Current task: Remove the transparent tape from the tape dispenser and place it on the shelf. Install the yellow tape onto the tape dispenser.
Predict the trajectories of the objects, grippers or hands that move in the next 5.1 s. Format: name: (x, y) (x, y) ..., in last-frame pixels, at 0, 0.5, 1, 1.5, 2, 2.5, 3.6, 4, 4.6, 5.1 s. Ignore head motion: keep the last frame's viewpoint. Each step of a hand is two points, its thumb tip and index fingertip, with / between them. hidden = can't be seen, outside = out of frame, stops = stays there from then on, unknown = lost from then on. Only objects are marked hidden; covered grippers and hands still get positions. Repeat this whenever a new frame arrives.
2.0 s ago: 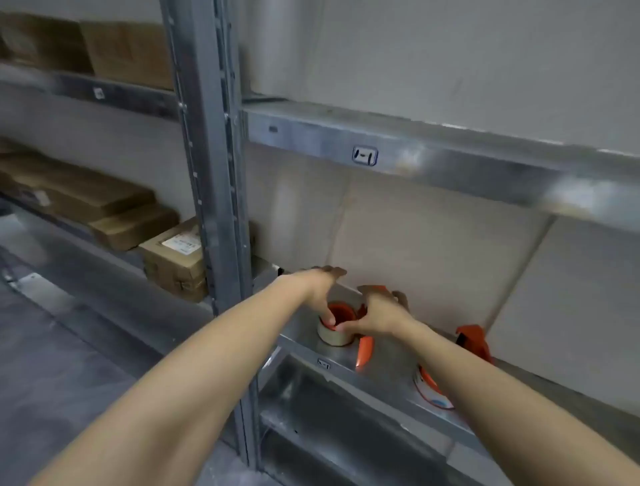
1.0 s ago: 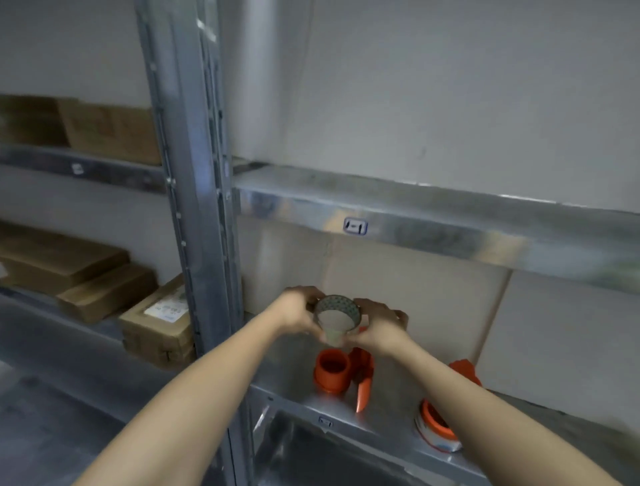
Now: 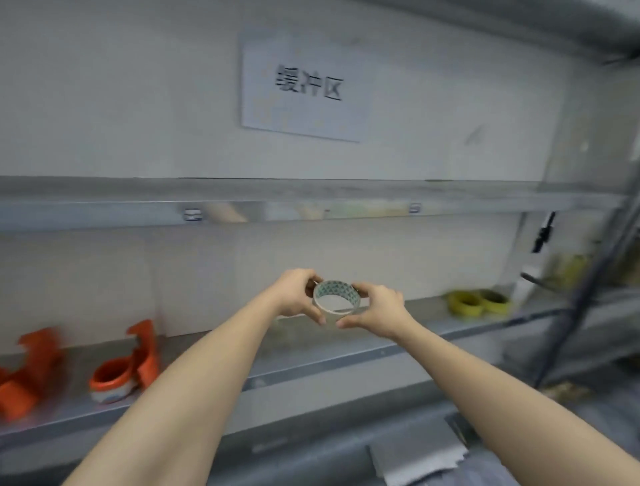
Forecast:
clear tape roll with green-patterned core: (336, 302) (448, 275) (458, 279) (435, 298) (417, 310) (418, 319) (418, 319) (418, 319) (418, 319) hidden
yellow tape roll: (465, 304) (465, 304) (465, 304) (465, 304) (465, 304) (465, 304) (464, 302) (461, 282) (394, 288) (197, 354)
left hand: (323, 323)/(320, 285) (440, 289)/(434, 263) (462, 290)/(448, 268) (446, 308)/(430, 290) (428, 318)/(406, 290) (456, 301)/(435, 272) (469, 313)/(448, 296) (461, 295)/(446, 278) (398, 307)/(370, 279) (216, 402)/(176, 317)
right hand: (333, 322)/(342, 287) (449, 285)/(460, 260) (471, 286)/(468, 265) (456, 302)/(446, 286) (436, 313)/(427, 299) (460, 283)/(455, 264) (479, 307)/(461, 291) (476, 287)/(464, 275) (415, 305)/(394, 276) (214, 390)/(186, 330)

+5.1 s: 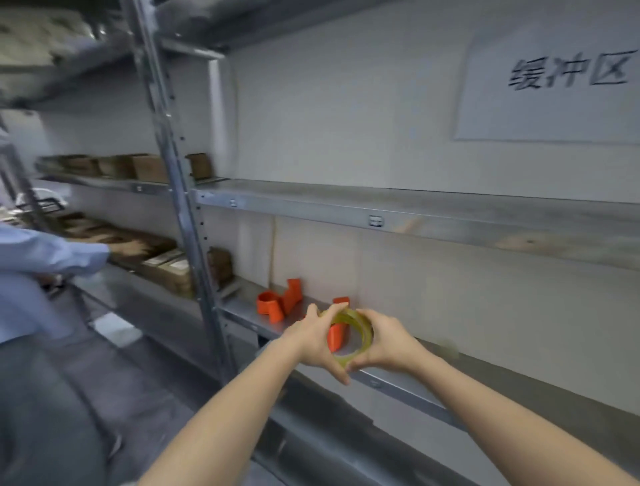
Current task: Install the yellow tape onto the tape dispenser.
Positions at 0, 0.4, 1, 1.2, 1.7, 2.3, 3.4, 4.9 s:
yellow tape roll: (349, 337) (268, 305) (213, 268) (198, 268) (192, 281) (205, 291) (201, 306) (209, 301)
left hand: (347, 382)/(347, 301) (273, 336)/(275, 288) (223, 296)/(227, 261) (210, 297)/(221, 261) (216, 297)/(234, 273) (237, 304)/(248, 284) (228, 336)/(241, 287) (230, 337)/(246, 289)
right hand: (345, 370)/(349, 314) (272, 317)/(276, 287) (228, 270)/(232, 259) (217, 263)/(220, 259) (232, 261)/(229, 263) (230, 282)/(235, 280) (249, 271)/(247, 270) (251, 273)/(249, 262)

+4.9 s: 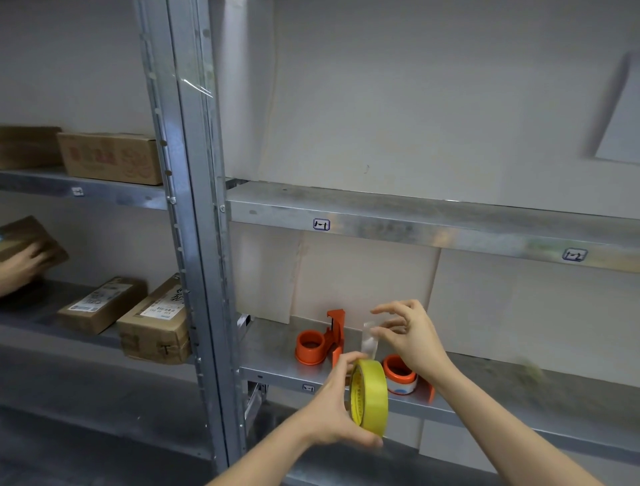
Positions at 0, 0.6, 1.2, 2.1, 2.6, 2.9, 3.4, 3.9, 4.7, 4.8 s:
yellow tape roll: (369, 398) (363, 391) (353, 389) (352, 355) (347, 346) (339, 348) (333, 343) (334, 345) (325, 359) (326, 361)
orange tape dispenser: (322, 342) (322, 342) (322, 342) (322, 342) (323, 342) (325, 346) (328, 353) (328, 358) (330, 367) (330, 367)
left hand: (383, 440)/(370, 354) (377, 432)/(365, 349) (366, 431)/(355, 346) (313, 371)/(296, 316) (322, 358)/(310, 337) (314, 361)/(309, 328) (314, 359)/(319, 330) (330, 348)/(326, 330) (335, 361)/(324, 333) (335, 365)/(323, 334)
right hand: (370, 329)/(370, 315) (368, 326)/(358, 322) (350, 349)/(351, 311) (359, 336)/(352, 302) (358, 329)/(353, 294) (349, 325)/(344, 290) (341, 321)/(340, 292) (337, 322)/(333, 294) (330, 325)/(328, 305) (331, 329)/(331, 309)

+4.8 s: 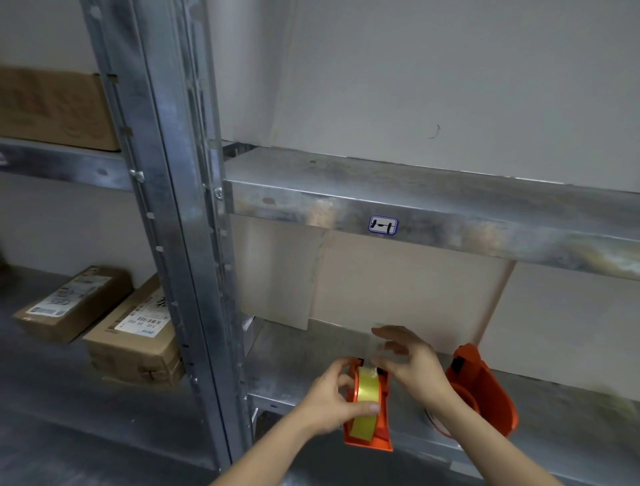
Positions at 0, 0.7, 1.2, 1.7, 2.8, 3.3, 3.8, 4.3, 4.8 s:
yellow tape roll: (365, 403) (363, 432) (362, 446) (361, 447) (360, 459) (359, 460) (358, 464) (357, 458) outside
orange tape dispenser: (369, 407) (369, 428) (369, 434) (369, 436) (370, 435) (370, 435) (370, 436) (368, 435) (432, 455)
left hand: (377, 408)/(358, 359) (377, 450)/(358, 376) (378, 481)/(368, 396) outside/(368, 392) outside/(375, 393) outside/(366, 388) outside/(363, 390) outside/(351, 383) outside/(402, 390)
right hand: (372, 359)/(371, 330) (378, 364)/(378, 337) (374, 387)/(374, 357) (374, 393)/(376, 362) (372, 397)/(372, 365) (370, 393)/(365, 359) (381, 378)/(367, 370) (366, 399)/(362, 369) (430, 430)/(418, 366)

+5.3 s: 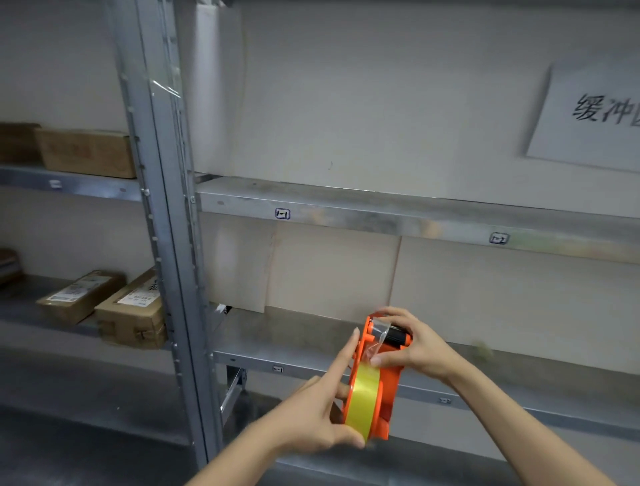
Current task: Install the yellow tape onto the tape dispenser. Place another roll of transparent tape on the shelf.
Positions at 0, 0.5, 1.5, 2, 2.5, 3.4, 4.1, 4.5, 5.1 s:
yellow tape roll: (363, 403) (374, 414) (353, 389) (316, 343) (291, 334) (281, 336) stops
orange tape dispenser: (375, 380) (390, 393) (374, 375) (336, 337) (306, 330) (292, 328) stops
left hand: (374, 439)/(354, 327) (383, 450)/(364, 323) (351, 410)/(351, 328) (302, 351)/(315, 302) (276, 343)/(285, 316) (278, 349)/(269, 319) (305, 318)/(295, 284) (347, 342)/(343, 299) (365, 369)/(352, 328)
right hand: (371, 366)/(369, 330) (394, 366)/(394, 305) (392, 362)/(384, 326) (346, 322)/(353, 283) (315, 311)/(325, 287) (301, 303)/(308, 288) (310, 297)/(328, 285) (349, 299)/(366, 284) (360, 345)/(368, 321)

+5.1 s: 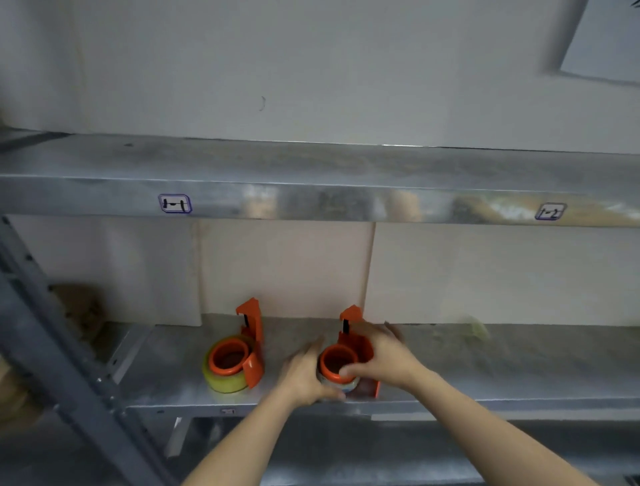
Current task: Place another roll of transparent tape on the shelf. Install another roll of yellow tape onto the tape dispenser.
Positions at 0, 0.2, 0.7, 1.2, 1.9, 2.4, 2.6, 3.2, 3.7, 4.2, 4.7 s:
clear tape roll with white printed core: (338, 373) (340, 372) (335, 345) (401, 328) outside outside outside outside outside stops
left hand: (347, 394)/(323, 334) (351, 390)/(324, 337) (342, 370)/(325, 327) (411, 364)/(395, 314) outside outside outside outside outside outside outside
right hand: (338, 370)/(344, 327) (347, 392)/(344, 337) (349, 362)/(351, 320) (421, 357)/(428, 313) outside outside outside outside outside outside outside

